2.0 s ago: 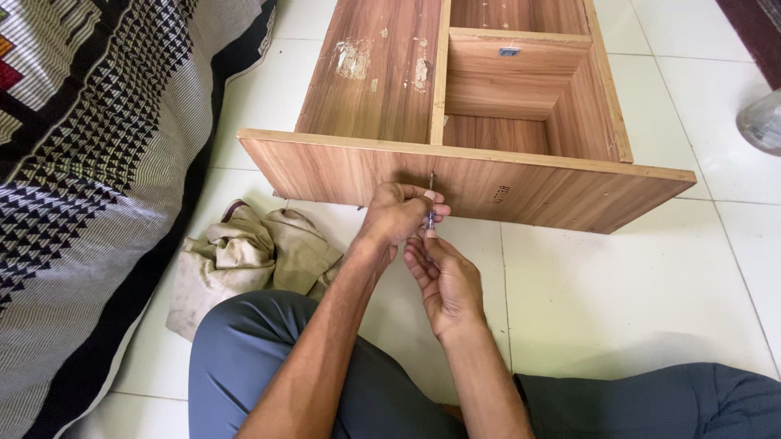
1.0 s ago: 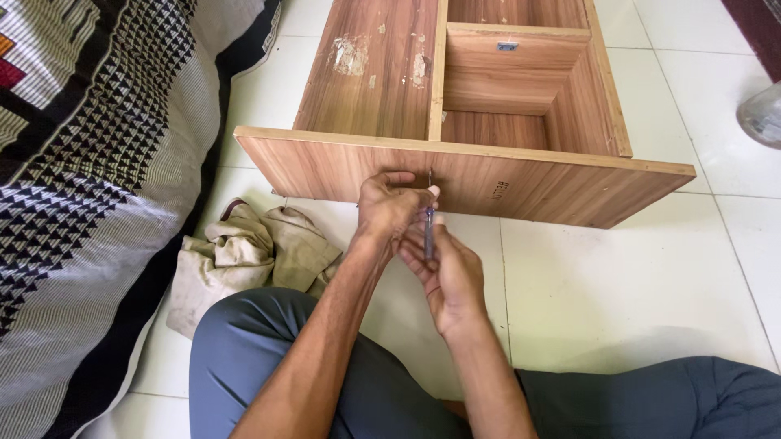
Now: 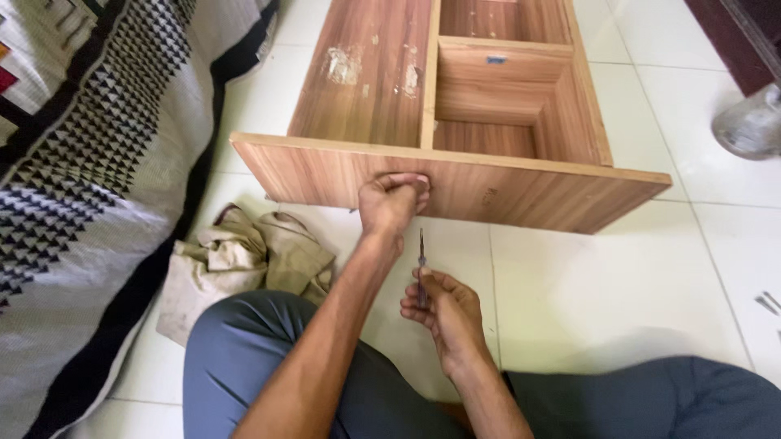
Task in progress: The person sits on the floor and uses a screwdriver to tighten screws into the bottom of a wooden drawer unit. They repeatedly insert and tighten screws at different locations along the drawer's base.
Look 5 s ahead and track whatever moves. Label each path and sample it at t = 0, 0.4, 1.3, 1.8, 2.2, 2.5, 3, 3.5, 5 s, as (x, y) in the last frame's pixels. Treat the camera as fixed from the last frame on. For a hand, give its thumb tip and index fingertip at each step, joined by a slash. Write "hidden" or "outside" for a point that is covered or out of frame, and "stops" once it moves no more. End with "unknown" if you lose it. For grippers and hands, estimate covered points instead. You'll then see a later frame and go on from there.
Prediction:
small screwdriver with clear purple handle: (422, 262) (437, 275) (517, 262) (555, 277) (765, 290) outside outside (532, 281) (442, 234)
metal screw: (423, 180) (418, 171) (486, 253) (518, 279) (723, 288) (767, 313) (770, 319) (772, 326) (772, 326)
left hand: (419, 181)/(423, 179) (412, 169)/(417, 178) (474, 249)/(479, 252) (508, 277)/(506, 274) (476, 232)/(458, 231) (442, 198)/(448, 190) (402, 145)/(397, 143) (398, 169)/(374, 144) (434, 232)/(430, 229)
right hand: (427, 269)/(413, 273) (440, 280)/(425, 284) (515, 249)/(491, 258) (521, 290)/(520, 289) (727, 300)/(733, 301) (769, 320)/(776, 321) (764, 311)/(770, 315) (525, 287)/(515, 285) (438, 237)/(439, 230)

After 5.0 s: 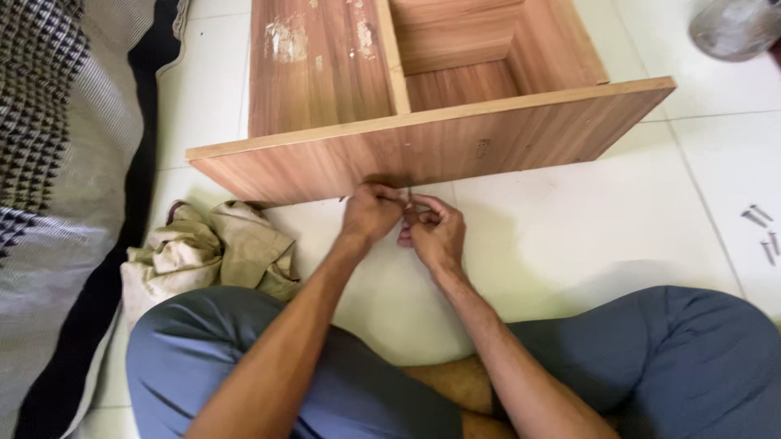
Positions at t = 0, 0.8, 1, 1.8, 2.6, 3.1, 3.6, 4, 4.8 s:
left hand: (403, 204)/(399, 201) (412, 183)/(411, 194) (415, 182)/(413, 193) (415, 177)/(418, 184) (407, 185)/(416, 188) (411, 184)/(407, 196) (409, 188)/(414, 194) stops
right hand: (405, 209)/(407, 200) (418, 227)/(398, 229) (417, 224)/(404, 232) (421, 202)/(418, 212) (416, 211)/(413, 222) (407, 219)/(412, 231) (412, 213)/(407, 212) (416, 211)/(413, 216) (412, 223)/(404, 231)

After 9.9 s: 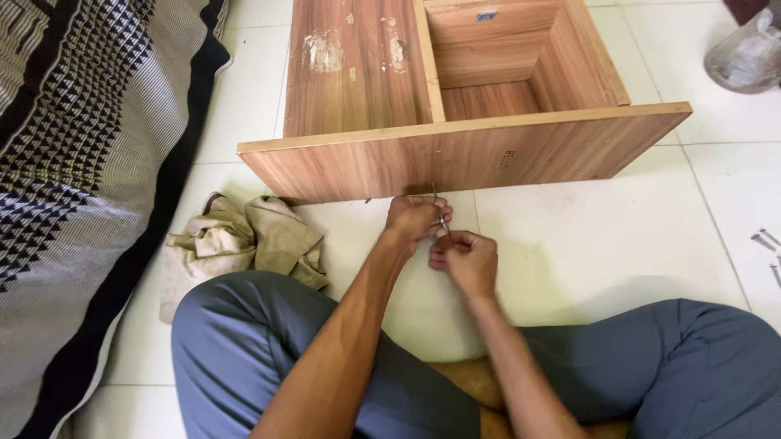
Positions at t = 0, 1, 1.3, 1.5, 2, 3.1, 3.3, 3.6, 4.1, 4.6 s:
left hand: (441, 205)/(447, 205) (448, 202)/(424, 200) (442, 206)/(420, 195) (440, 202)/(423, 195) (440, 203)/(419, 193) (442, 192)/(425, 191) (442, 191)/(428, 192) (431, 193)/(428, 194) (422, 194)/(428, 193) (434, 191)/(433, 192)
right hand: (440, 231)/(435, 240) (441, 243)/(459, 239) (464, 234)/(439, 250) (451, 235)/(440, 236) (448, 233)/(433, 243) (440, 235)/(445, 239) (447, 237)/(444, 242) (454, 239)/(441, 240) (436, 236)/(434, 242) (442, 243)/(442, 250)

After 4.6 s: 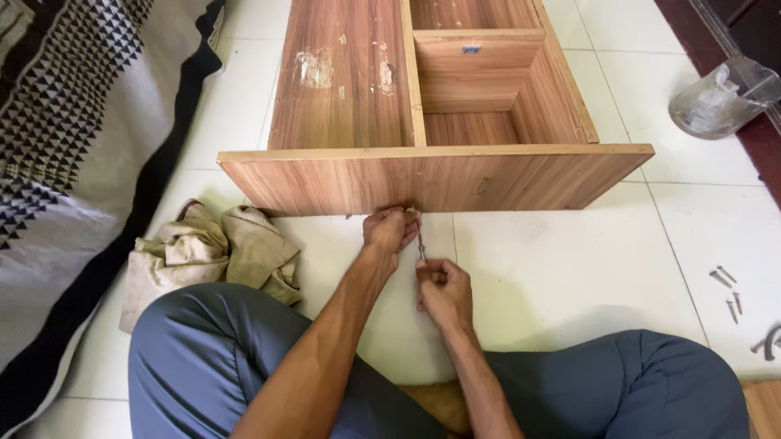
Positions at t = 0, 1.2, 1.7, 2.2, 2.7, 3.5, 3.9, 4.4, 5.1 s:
small screwdriver with clear purple handle: (421, 248) (515, 218) (590, 198) (607, 226) outside (777, 274) outside outside (743, 237)
metal screw: (414, 210) (457, 199) (482, 169) (512, 200) (739, 278) (753, 274) (751, 275) (738, 266) (736, 271)
left hand: (414, 211)/(413, 212) (441, 199)/(452, 199) (455, 165)/(471, 159) (451, 185)/(463, 168) (393, 165)/(368, 147) (380, 184)/(358, 183) (400, 174)/(372, 171) (388, 179)/(366, 173) (416, 166)/(370, 151)
right hand: (418, 263)/(418, 270) (476, 212)/(470, 199) (508, 190)/(499, 169) (540, 213)/(532, 216) (756, 286)/(758, 285) (756, 284)/(754, 278) (767, 276)/(767, 273) (745, 268)/(741, 265) (695, 234)/(694, 233)

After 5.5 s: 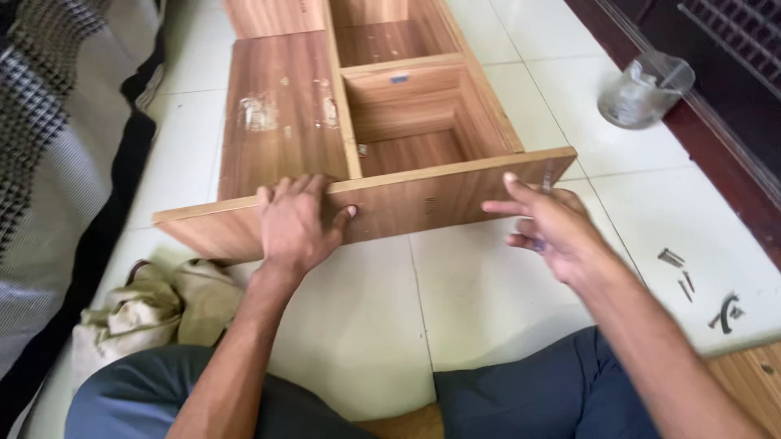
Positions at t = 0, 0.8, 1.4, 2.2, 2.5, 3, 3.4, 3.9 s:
small screwdriver with clear purple handle: (545, 195) (520, 175) (502, 161) (502, 155) (494, 162) (492, 163) (505, 184) (568, 246)
wooden drawer unit: (361, 132) (374, 120) (394, 110) (393, 112) (391, 119) (387, 118) (390, 122) (383, 134)
left hand: (352, 211)/(329, 183) (312, 226)/(276, 219) (416, 237)/(399, 243) (388, 258)/(376, 247) (385, 262)/(376, 246) (382, 265)/(375, 246) (386, 262)/(373, 253) (286, 262)/(297, 244)
right hand: (510, 178)/(514, 193) (403, 173)/(414, 178) (465, 161)/(480, 172) (473, 170)/(484, 174) (470, 169)/(489, 179) (462, 168)/(496, 172) (479, 172)/(533, 171) (531, 243)/(531, 248)

